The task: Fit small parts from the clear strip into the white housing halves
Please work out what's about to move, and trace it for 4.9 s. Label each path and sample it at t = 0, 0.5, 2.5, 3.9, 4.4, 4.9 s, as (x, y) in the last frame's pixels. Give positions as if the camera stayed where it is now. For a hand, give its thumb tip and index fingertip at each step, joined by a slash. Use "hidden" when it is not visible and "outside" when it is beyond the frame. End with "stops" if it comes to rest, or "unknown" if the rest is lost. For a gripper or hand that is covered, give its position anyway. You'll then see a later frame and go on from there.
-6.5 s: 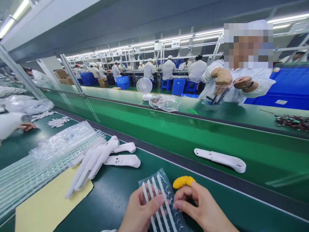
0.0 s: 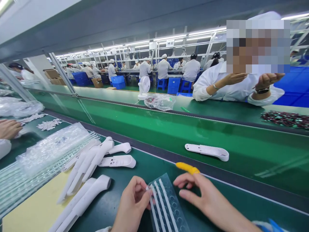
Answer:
white housing half: (117, 162) (117, 162) hidden (171, 197) stops
clear strip of small parts: (165, 206) (159, 204) (163, 201) stops
left hand: (154, 183)/(146, 189) (164, 193)/(161, 194) unknown
right hand: (183, 184)/(179, 179) (176, 191)/(175, 192) (184, 172)/(183, 173) (189, 192)/(182, 179) (188, 192)/(182, 181) (188, 191)/(183, 178)

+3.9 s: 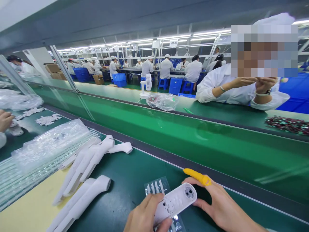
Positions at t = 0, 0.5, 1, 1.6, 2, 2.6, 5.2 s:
white housing half: (174, 202) (174, 204) (175, 205) (189, 160) (204, 153) outside outside
white housing half: (86, 200) (86, 200) (86, 200) (86, 200) (86, 200) (86, 200) (174, 200)
clear strip of small parts: (161, 200) (161, 200) (161, 200) (165, 208) (165, 205) (161, 203) (164, 199)
right hand: (192, 197)/(186, 184) (192, 198)/(185, 185) (192, 197)/(187, 182) (207, 168)/(205, 159) (205, 161)/(204, 156) (178, 197)/(175, 195) (207, 190)/(189, 190)

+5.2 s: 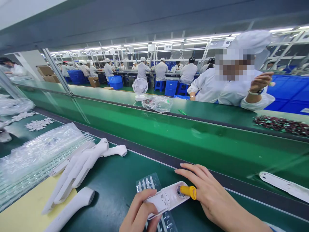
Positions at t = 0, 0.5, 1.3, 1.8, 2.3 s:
white housing half: (167, 200) (169, 199) (184, 209) (191, 151) (205, 156)
clear strip of small parts: (155, 202) (155, 202) (155, 202) (159, 210) (157, 213)
right hand: (199, 188)/(182, 190) (186, 193)/(177, 180) (221, 204)/(217, 170) (205, 159)/(203, 153) (177, 199)/(172, 195)

